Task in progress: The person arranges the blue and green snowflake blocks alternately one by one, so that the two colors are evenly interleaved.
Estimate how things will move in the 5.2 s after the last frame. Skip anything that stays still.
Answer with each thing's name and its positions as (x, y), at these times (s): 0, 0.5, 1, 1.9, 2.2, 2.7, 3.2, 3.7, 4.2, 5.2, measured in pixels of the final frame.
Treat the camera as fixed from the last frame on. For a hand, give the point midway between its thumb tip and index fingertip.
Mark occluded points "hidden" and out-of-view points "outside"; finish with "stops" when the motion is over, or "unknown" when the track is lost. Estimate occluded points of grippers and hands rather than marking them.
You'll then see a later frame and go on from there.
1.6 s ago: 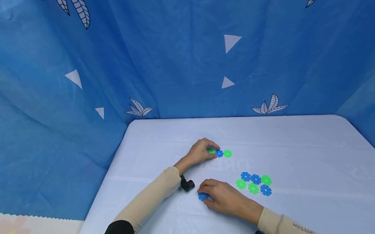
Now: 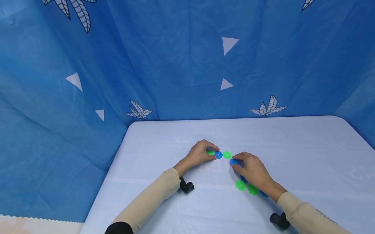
green snowflake block: (240, 185) (240, 185) (240, 185) (240, 185) (240, 185) (240, 185) (240, 185) (241, 187) (240, 189) (250, 165)
left hand: (218, 155) (218, 156) (218, 156) (218, 155) (221, 155) (230, 155) stops
right hand: (233, 163) (235, 159) (236, 157) (241, 161) (242, 167) (247, 176) (240, 188) (240, 191) (239, 191) (250, 168)

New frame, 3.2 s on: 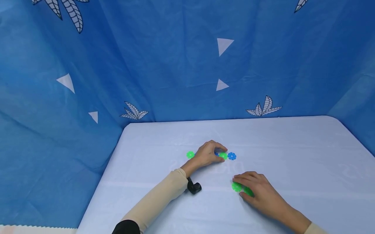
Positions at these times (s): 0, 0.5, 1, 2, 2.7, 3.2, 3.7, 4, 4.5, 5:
green snowflake block: (237, 187) (237, 188) (236, 190) (246, 166) (242, 158) stops
right hand: (237, 189) (236, 192) (236, 192) (246, 168) (242, 159) (241, 158) (240, 158) (241, 158) (249, 163) (249, 175)

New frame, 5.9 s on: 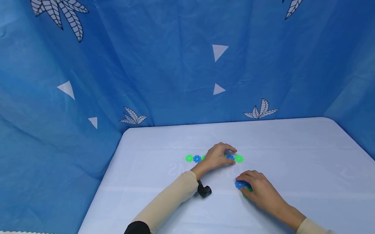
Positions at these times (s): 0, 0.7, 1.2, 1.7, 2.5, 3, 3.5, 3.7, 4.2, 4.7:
blue snowflake block: (240, 185) (238, 186) (239, 185) (245, 176) (249, 162) stops
right hand: (239, 187) (237, 189) (238, 187) (243, 178) (249, 163) (248, 161) (248, 160) (247, 160) (247, 161) (251, 162)

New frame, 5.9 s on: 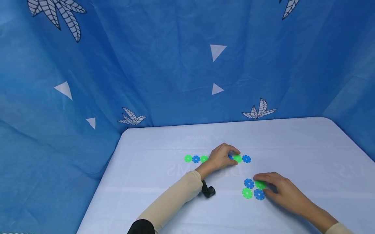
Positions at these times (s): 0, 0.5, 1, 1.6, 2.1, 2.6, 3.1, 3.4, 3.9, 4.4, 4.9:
green snowflake block: (260, 185) (262, 185) (264, 186) (263, 185) (261, 176) (257, 166) (257, 161) stops
left hand: (240, 160) (248, 160) stops
right hand: (259, 187) (261, 189) (262, 190) (262, 188) (259, 179) (257, 168) (256, 163) stops

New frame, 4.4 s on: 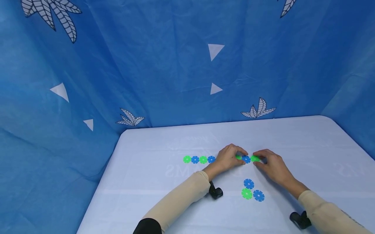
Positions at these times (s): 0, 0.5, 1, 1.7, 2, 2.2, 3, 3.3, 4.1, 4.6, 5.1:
blue snowflake block: (259, 196) (259, 196) (259, 196) (259, 196) (259, 196) (259, 196) (259, 198) (260, 198) (262, 193) (265, 179) (265, 169)
right hand: (255, 160) (256, 161) (256, 161) (260, 165) (260, 175) (259, 186) (258, 203) (259, 203) (261, 197) (265, 181) (264, 170)

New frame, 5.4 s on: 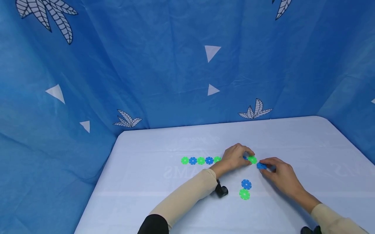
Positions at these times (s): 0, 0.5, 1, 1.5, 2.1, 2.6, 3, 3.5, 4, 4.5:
right hand: (262, 168) (263, 162) (263, 161) (263, 161) (264, 162) (266, 170) (262, 180) (250, 195) (246, 197) (245, 199)

